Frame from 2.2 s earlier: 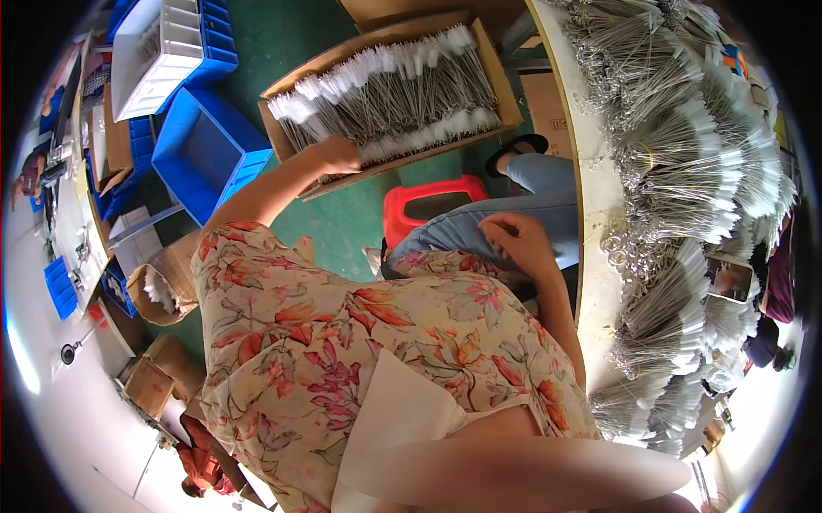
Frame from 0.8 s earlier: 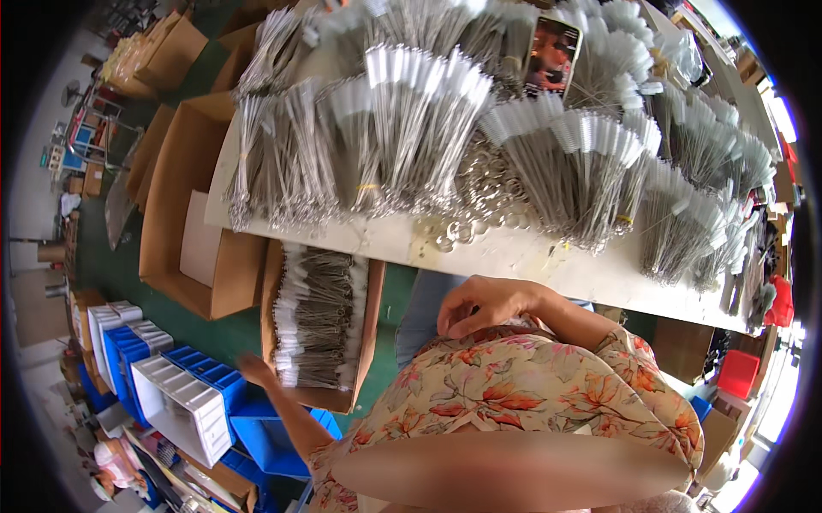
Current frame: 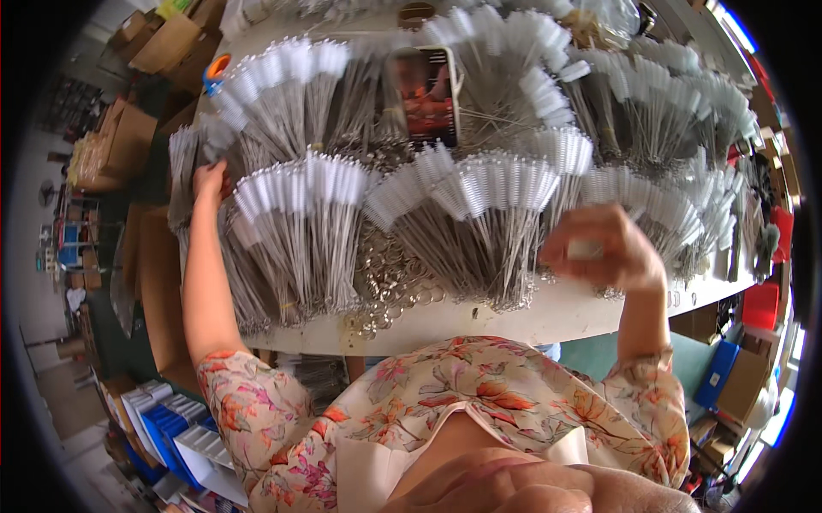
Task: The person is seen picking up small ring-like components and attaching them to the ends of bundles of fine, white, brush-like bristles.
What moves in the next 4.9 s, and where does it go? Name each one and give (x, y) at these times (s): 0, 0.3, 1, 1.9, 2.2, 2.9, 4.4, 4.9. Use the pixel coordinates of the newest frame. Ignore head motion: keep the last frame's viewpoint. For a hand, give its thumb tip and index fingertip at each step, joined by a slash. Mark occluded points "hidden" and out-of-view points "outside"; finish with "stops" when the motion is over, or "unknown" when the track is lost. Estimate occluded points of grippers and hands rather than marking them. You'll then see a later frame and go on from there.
bunch of white-tipped wire brushes: hidden hidden hidden (633, 93) (636, 60) (573, 72) (474, 373) (478, 391)
left hand: (225, 160)/(224, 167) (223, 161)/(224, 165) (376, 82)/(356, 85) (271, 117)/(278, 97) (223, 241)/(235, 215) (254, 338)/(270, 323) (447, 371)/(450, 376) (442, 407)/(437, 400)
right hand: (557, 265)/(547, 252) (520, 68)/(520, 71) (498, 52)/(500, 54) (627, 96)/(631, 92) (641, 60)/(635, 55) (572, 86)/(580, 77) (495, 326)/(469, 326) (445, 394)/(448, 396)

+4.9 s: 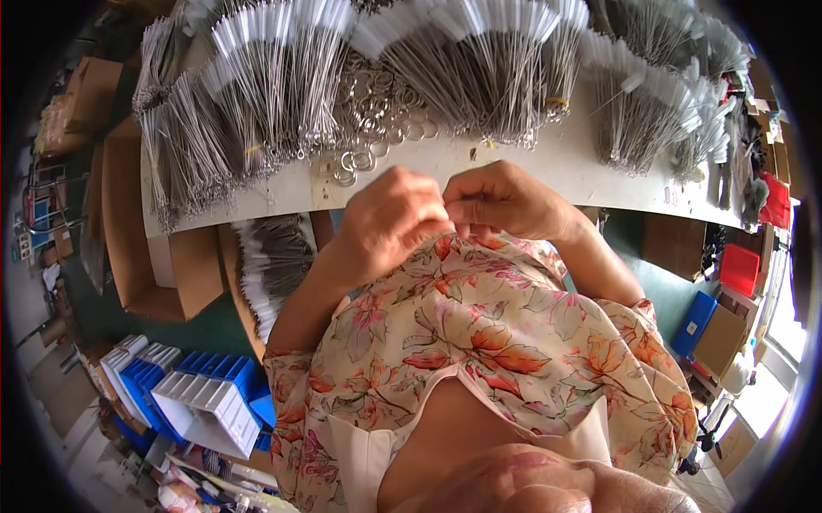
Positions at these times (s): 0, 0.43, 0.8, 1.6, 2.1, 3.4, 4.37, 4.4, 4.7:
bunch of white-tipped wire brushes: (495, 212) (581, 190) (497, 176) (503, 179) (436, 175) (419, 171) (463, 169) stops
metal binder ring: hidden hidden (390, 138) (403, 174) (404, 149) (396, 152) (385, 172) stops
left hand: (447, 231)/(442, 211) (414, 147)/(416, 137) (394, 128)/(395, 124) (400, 172)/(404, 142) (404, 159)/(400, 120) (387, 159)/(392, 122) (238, 70)/(239, 75) (241, 73)/(244, 78) (131, 96)/(140, 90)
right hand: (450, 213)/(452, 224) (512, 178)/(513, 176) (459, 157)/(453, 159) (424, 200)/(422, 190) (433, 144)/(415, 145) (420, 157)/(415, 163) (422, 43)/(423, 37) (422, 39)/(423, 32) (640, 39)/(630, 34)

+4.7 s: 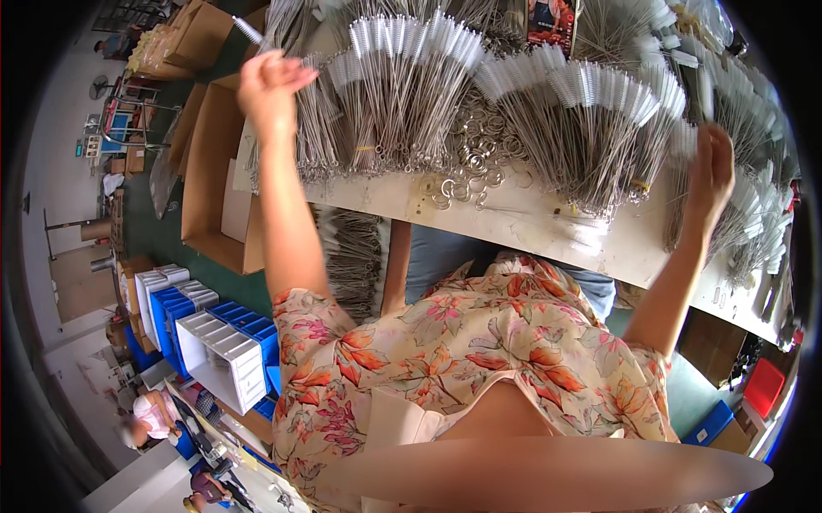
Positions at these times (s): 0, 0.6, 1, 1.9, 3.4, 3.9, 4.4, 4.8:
metal binder ring: (482, 199) (482, 199) hidden hidden hidden hidden (458, 194) (473, 203)
bunch of white-tipped wire brushes: (706, 128) (693, 179) (721, 173) (772, 193) (562, 241) (635, 247) (553, 224) (550, 231)
left hand: (274, 54)/(281, 53) (275, 112)/(274, 118) (275, 68)/(273, 66) (333, 84)/(346, 85) (556, 302)/(599, 174) (501, 207)/(498, 192) (461, 197)/(456, 199) (473, 198)/(487, 191)
right hand: (706, 132)/(700, 125) (688, 176)/(691, 185) (715, 167)/(716, 169) (774, 190)/(770, 193) (529, 231)/(521, 225) (585, 245)/(587, 239) (509, 229)/(510, 228) (508, 230)/(506, 225)

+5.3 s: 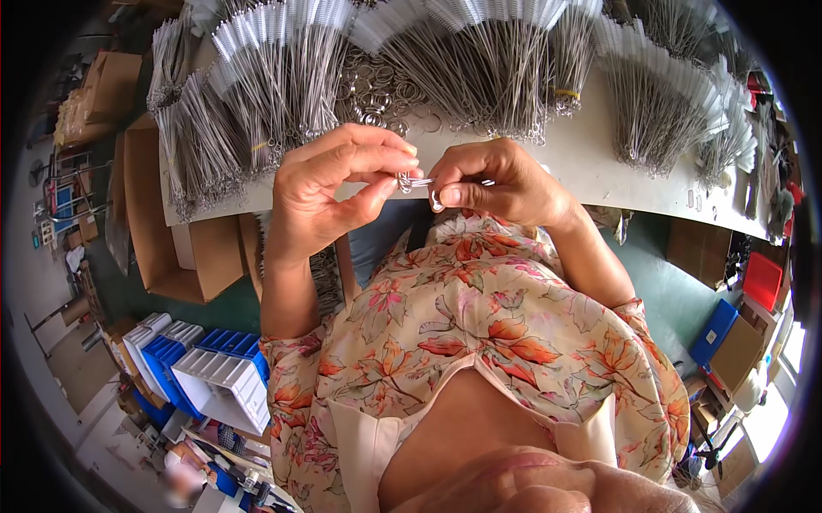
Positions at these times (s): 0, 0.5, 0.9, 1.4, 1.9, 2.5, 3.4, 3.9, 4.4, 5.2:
bunch of white-tipped wire brushes: (475, 180) (439, 163) (419, 171) (380, 164) (361, 183) hidden hidden (318, 332) (328, 324) hidden
metal binder ring: (405, 182) (424, 155) (391, 152) (353, 162) (346, 183) hidden hidden hidden hidden hidden
bunch of white-tipped wire brushes: (485, 190) (447, 168) (418, 179) (371, 177) (338, 203) hidden hidden (318, 332) (327, 325) hidden
left hand: (383, 175)/(405, 162) (406, 157)/(401, 118) (381, 144)/(393, 105) (341, 158)/(353, 153) (318, 183)/(334, 172) (282, 297)/(290, 297) (332, 261)/(338, 259) (330, 333)/(333, 330) (335, 320)/(336, 318) (335, 322)/(339, 323)
right hand: (442, 201)/(436, 198) (441, 144)/(433, 150) (413, 168)/(409, 159) (400, 171)/(389, 161) (368, 194)/(364, 183) (379, 258)/(371, 253) (403, 229)/(397, 225) (423, 250)/(421, 248) (395, 243)/(397, 241) (407, 234)/(404, 229)

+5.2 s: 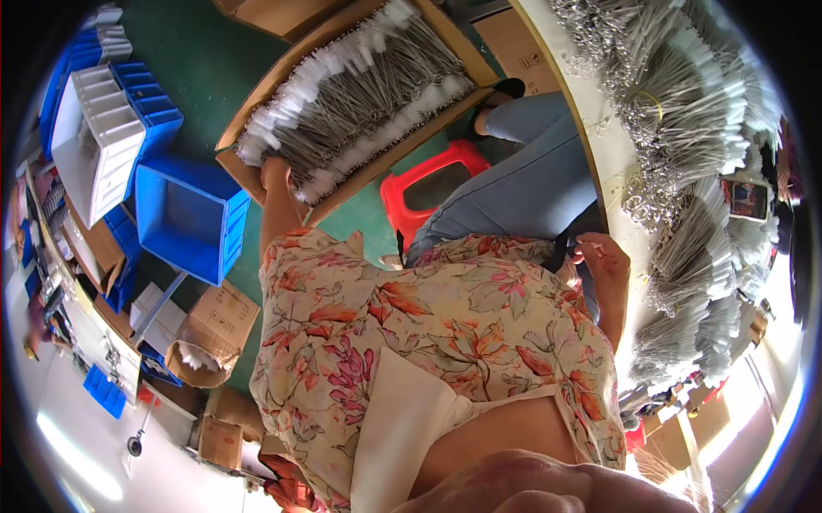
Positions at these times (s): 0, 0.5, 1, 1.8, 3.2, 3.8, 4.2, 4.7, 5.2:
bunch of white-tipped wire brushes: hidden hidden hidden hidden (734, 308) (751, 259) (759, 254) (740, 262) (770, 347)
left hand: (279, 162)/(279, 167) (296, 142)/(288, 148) (243, 149)/(247, 152) (731, 52)/(724, 45) unknown
right hand: (582, 247)/(579, 238) (584, 249)/(580, 240) (627, 269)/(621, 258) (760, 251)/(756, 247) (735, 314)/(733, 314) (744, 254)/(743, 250) (752, 268)/(751, 266) (735, 272)/(734, 270) (774, 342)/(776, 326)

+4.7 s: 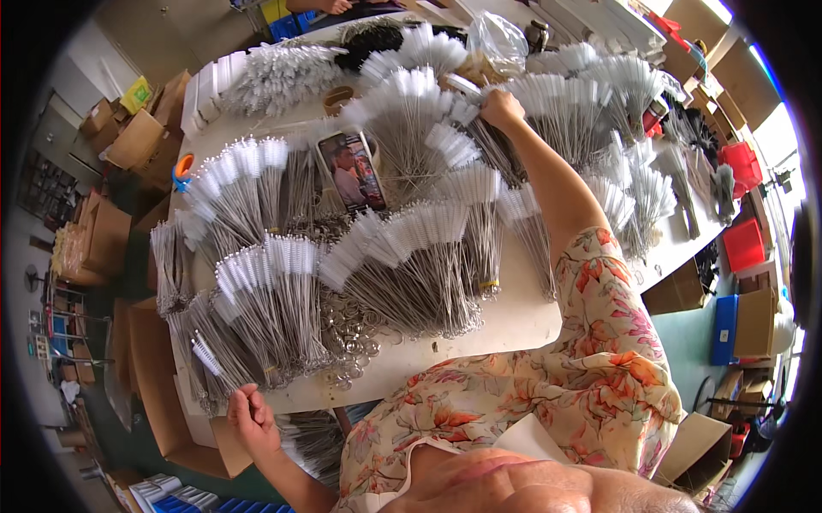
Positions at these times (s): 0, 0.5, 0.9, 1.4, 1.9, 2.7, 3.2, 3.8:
bunch of white-tipped wire brushes: (478, 97) (456, 192) (426, 402) (544, 319) (507, 353) (468, 372) (433, 392) (444, 386)
metal binder ring: hidden hidden hidden hidden hidden hidden (378, 379) (377, 411)
left hand: (233, 391)/(249, 385) (348, 329)/(347, 305) (420, 370)/(410, 363) (443, 394)/(439, 375) (408, 388)/(403, 382) (388, 360)/(380, 360) (368, 384)/(374, 381) (376, 415)/(369, 400)
right hand: (491, 108)/(492, 103) (428, 204)/(405, 202) (441, 338)/(419, 335) (504, 339)/(509, 338) (462, 375)/(464, 372) (430, 377)/(428, 374) (406, 388)/(402, 383) (403, 412)/(391, 411)

